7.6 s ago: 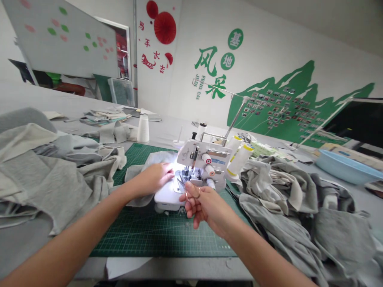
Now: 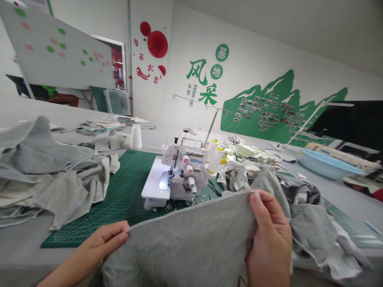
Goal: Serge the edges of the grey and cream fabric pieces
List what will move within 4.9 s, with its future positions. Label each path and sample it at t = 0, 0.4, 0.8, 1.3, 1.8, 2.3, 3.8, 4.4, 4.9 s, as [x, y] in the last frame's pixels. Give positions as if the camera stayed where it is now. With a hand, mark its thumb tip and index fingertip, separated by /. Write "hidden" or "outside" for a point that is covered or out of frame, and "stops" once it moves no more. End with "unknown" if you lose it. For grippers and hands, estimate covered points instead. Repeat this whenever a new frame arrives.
large grey fabric piece: [183, 247] [123, 229] [104, 217] [103, 215] [102, 213] [102, 212] [103, 213] stops
right hand: [249, 195]/[249, 197] [189, 197]/[189, 203] [169, 185]/[168, 189] [170, 187]/[170, 195] [173, 192]/[171, 197] [161, 207]/[158, 217] [161, 207]/[157, 219] [156, 210]/[155, 228] [145, 228]/[142, 241]

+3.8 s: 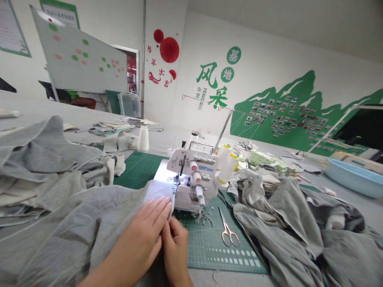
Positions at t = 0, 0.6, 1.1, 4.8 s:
left hand: [154, 229]/[178, 202] [148, 236]/[175, 205] [157, 252]/[169, 216] [155, 226]/[157, 197]
right hand: [163, 219]/[159, 234] [158, 224]/[155, 245] [143, 247]/[138, 262] unknown

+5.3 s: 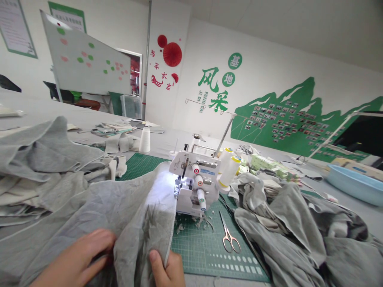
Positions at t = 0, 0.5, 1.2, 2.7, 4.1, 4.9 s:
large grey fabric piece: [111, 219] [113, 223] [104, 224] [100, 223] [98, 222] [98, 221]
left hand: [105, 250]/[114, 249] [104, 203]/[105, 187] [160, 241]/[169, 215] [166, 213]/[172, 197] [161, 234]/[173, 215] [160, 230]/[174, 213]

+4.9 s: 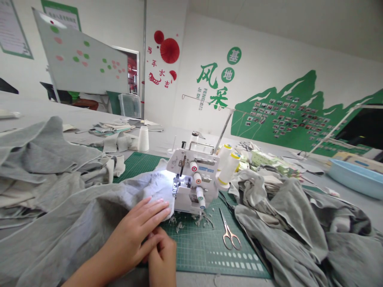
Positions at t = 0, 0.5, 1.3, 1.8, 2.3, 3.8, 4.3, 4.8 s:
large grey fabric piece: [93, 222] [91, 219] [88, 214] [89, 212] [86, 215] [93, 222] stops
left hand: [158, 230]/[172, 212] [156, 226]/[173, 211] [158, 221]/[171, 210] [159, 218]/[173, 204] [166, 224]/[175, 201] [163, 225]/[169, 203] [170, 229]/[172, 205] [167, 231]/[172, 204]
right hand: [150, 232]/[139, 240] [148, 238]/[139, 256] [142, 244]/[145, 213] [128, 247]/[133, 214] [122, 245]/[139, 211] [157, 235]/[151, 242] [167, 236]/[160, 239] [161, 238]/[155, 241]

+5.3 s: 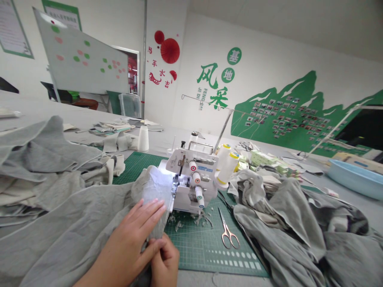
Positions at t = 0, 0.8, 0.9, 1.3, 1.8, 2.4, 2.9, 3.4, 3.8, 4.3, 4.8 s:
left hand: [160, 235]/[169, 206] [162, 229]/[170, 203] [161, 233]/[169, 208] [156, 237]/[167, 213] [158, 233]/[167, 209] [161, 227]/[169, 205] [165, 224]/[173, 201] [160, 234]/[169, 208] [162, 227]/[170, 203] [166, 222]/[172, 198] [161, 238]/[170, 209]
right hand: [152, 240]/[143, 246] [153, 239]/[144, 254] [151, 240]/[142, 251] [148, 241]/[140, 244] [149, 240]/[143, 255] [154, 239]/[146, 257] [157, 240]/[150, 240] [160, 239]/[151, 249] [162, 237]/[150, 248] [161, 236]/[149, 238] [159, 240]/[150, 249]

